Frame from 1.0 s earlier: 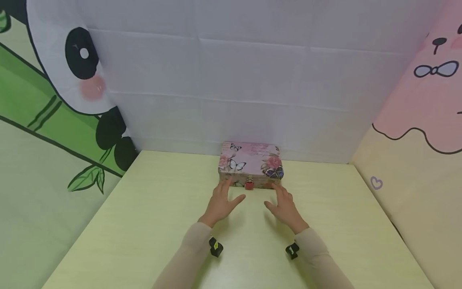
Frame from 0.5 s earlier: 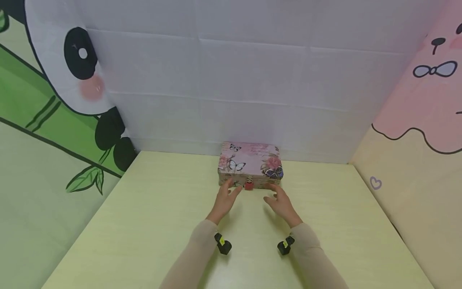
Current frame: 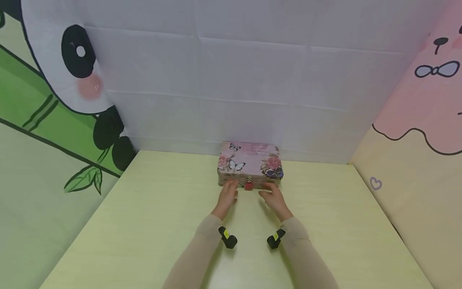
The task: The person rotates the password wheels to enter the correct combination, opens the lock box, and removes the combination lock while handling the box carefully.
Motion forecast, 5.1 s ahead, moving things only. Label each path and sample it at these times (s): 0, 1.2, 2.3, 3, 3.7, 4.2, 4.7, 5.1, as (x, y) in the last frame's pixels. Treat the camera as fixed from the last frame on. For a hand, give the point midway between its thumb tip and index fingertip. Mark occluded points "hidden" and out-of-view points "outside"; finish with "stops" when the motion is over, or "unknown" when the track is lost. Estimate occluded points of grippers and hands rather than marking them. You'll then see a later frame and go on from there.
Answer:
left hand: (230, 180) (236, 187) (239, 188) (239, 188) (241, 189) stops
right hand: (255, 187) (247, 187) stops

